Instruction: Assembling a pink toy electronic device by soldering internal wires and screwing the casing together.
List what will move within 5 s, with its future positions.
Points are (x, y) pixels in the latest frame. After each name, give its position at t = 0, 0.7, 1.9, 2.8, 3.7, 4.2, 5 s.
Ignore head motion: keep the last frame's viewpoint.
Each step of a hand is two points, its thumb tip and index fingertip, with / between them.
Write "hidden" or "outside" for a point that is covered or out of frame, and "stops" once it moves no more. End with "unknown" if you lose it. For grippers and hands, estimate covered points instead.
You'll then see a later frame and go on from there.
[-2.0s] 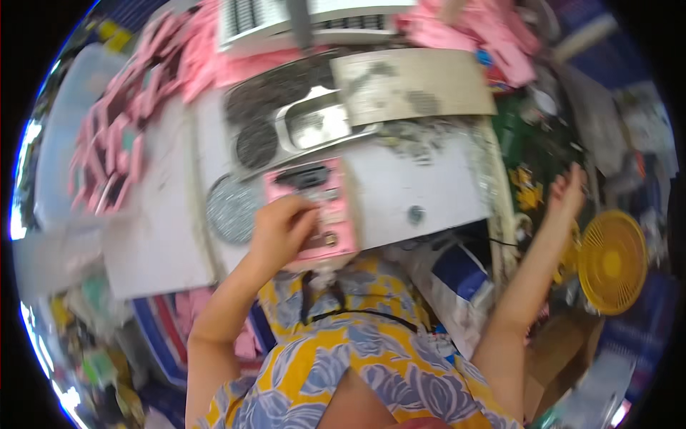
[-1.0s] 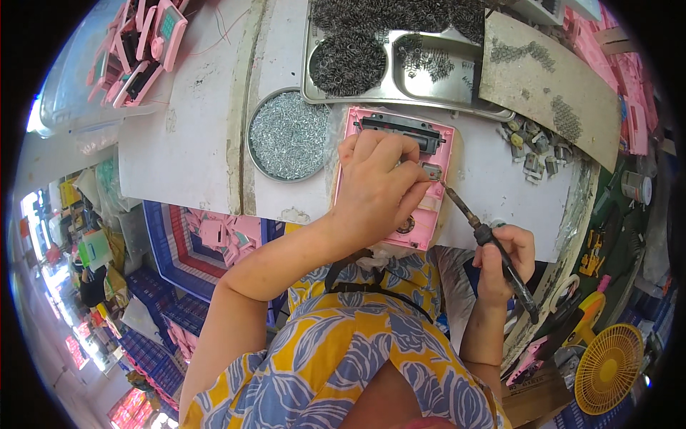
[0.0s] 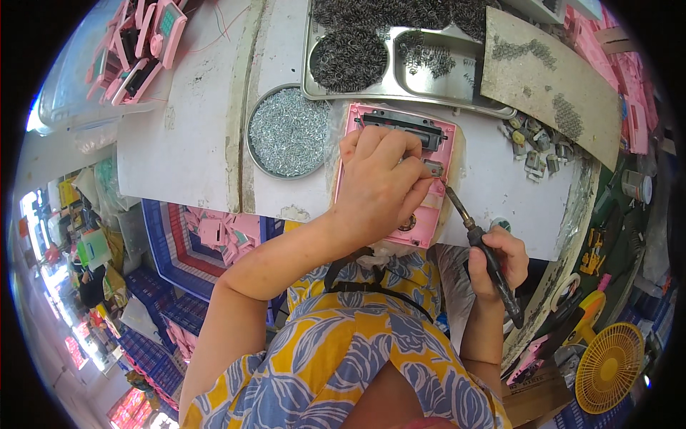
black-handled soldering iron: (480, 243) (493, 244) (482, 235) (494, 241) (485, 236) (490, 234) (481, 233)
left hand: (421, 184)/(422, 179) (421, 185)/(423, 179) (426, 177)/(422, 177) (428, 175)/(423, 176) (428, 179)/(429, 167) (426, 173)/(434, 162) (422, 173)/(425, 171)
right hand: (469, 247)/(487, 237) (482, 247)/(501, 238) (471, 237)/(488, 226) (480, 242)/(500, 237) (473, 236)/(492, 229) (480, 234)/(498, 227) (469, 234)/(486, 225)

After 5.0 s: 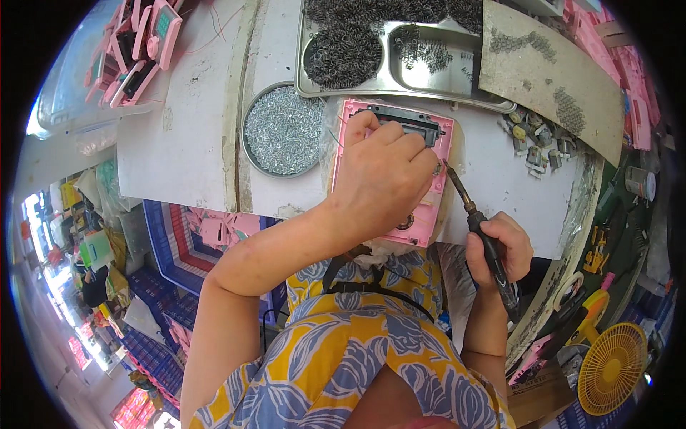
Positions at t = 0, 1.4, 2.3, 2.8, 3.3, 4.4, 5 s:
black-handled soldering iron: (481, 231) (503, 233) (498, 233) (481, 234) (477, 232) (504, 229) (502, 230)
left hand: (420, 169)/(423, 166) (424, 183)/(423, 164) (422, 169)/(425, 163) stops
right hand: (469, 231)/(487, 222) (492, 235)/(510, 229) (484, 235)/(505, 227) (470, 236)/(487, 228) (465, 233)/(481, 226) (494, 234)/(510, 220) (490, 236)/(509, 222)

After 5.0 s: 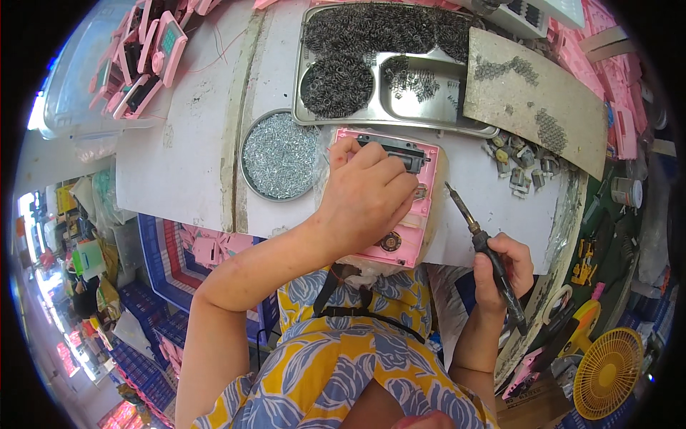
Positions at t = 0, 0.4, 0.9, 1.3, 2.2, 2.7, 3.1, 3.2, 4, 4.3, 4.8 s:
black-handled soldering iron: (486, 249) (484, 249) (484, 249) (492, 246) (434, 165) (475, 192) (457, 229) (456, 229) (455, 229) (458, 222) (453, 218)
thin red wire: hidden hidden hidden (360, 176) (396, 177) (394, 172) stops
left hand: (407, 194)/(406, 192) (406, 193)/(405, 192) (408, 197)/(407, 190) (328, 204)/(332, 186) (393, 186)/(391, 186) (388, 177)/(377, 174) (384, 177)/(370, 175) stops
right hand: (474, 255)/(492, 241) (473, 255)/(490, 242) (472, 255)/(489, 241) (480, 252)/(496, 239) (403, 180)/(427, 132) (460, 197)/(485, 169) (448, 235)/(460, 220) (447, 235)/(459, 220) (446, 238)/(455, 223) (448, 231)/(460, 213) (443, 226)/(453, 208)

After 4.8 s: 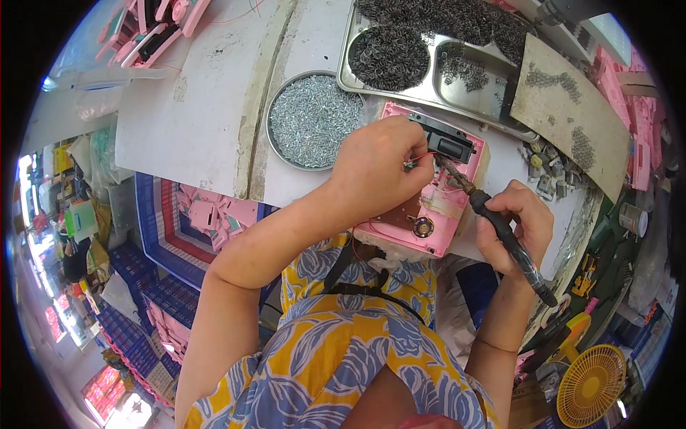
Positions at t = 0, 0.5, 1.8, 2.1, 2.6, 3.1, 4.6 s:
left hand: (426, 159)/(414, 154) (425, 157)/(415, 152) (429, 222)/(431, 213) (427, 216)/(429, 208) (427, 223)/(430, 215) (427, 222)/(429, 214) (415, 231)/(423, 224)
right hand: (480, 220)/(494, 205) (485, 217)/(498, 205) (531, 261)/(547, 251) (524, 257)/(540, 246) (483, 286)/(497, 275) stops

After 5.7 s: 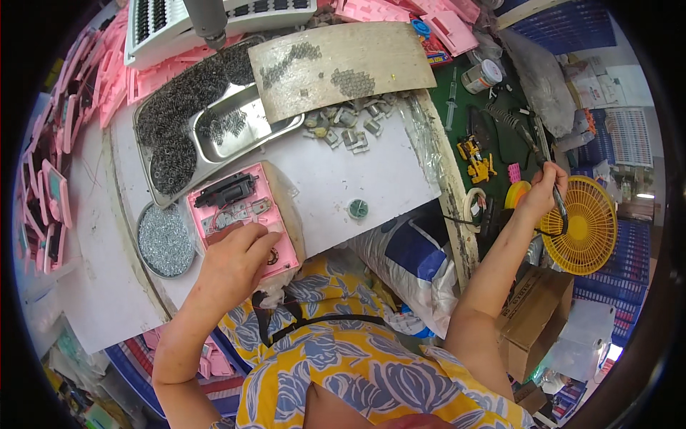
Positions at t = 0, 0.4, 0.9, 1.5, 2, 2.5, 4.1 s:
black-handled soldering iron: (550, 172) (540, 138) hidden hidden hidden hidden hidden
left hand: (264, 255)/(273, 240) (263, 249)/(268, 240) (257, 262)/(264, 244) (242, 227)/(250, 207) (248, 228)/(256, 205) (249, 228)/(256, 205) (251, 276)/(261, 228)
right hand: (549, 161)/(550, 165) (537, 136)/(533, 139) (297, 265)/(284, 240) (272, 204)/(286, 198) (276, 198)/(288, 196) (281, 193)/(288, 195) (444, 20)/(445, 1)

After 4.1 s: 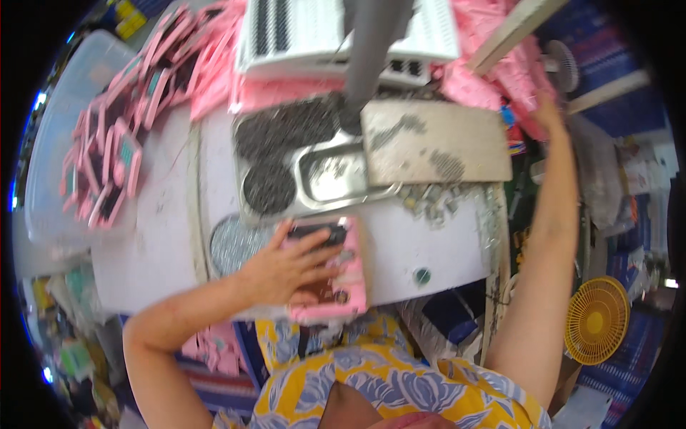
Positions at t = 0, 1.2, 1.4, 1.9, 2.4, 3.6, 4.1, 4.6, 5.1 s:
pink plastic back cover: hidden (321, 266) (319, 265) (322, 265) (314, 266) (322, 266) (313, 267) (287, 244) (299, 248)
left hand: (312, 306)/(334, 268) (304, 290)/(279, 253) (295, 287)/(278, 260) (296, 288)/(280, 262) (286, 291)/(276, 267) (303, 306)/(283, 268) (273, 290)/(266, 249) (256, 280)/(256, 241) (265, 285)/(259, 245)
right hand: (521, 103)/(524, 82) (351, 282)/(351, 249) (347, 289)/(345, 250) (350, 287)/(346, 250) (340, 286)/(333, 254) (354, 279)/(347, 246) (374, 275)/(376, 238) (361, 281)/(359, 267) (362, 281)/(360, 258)

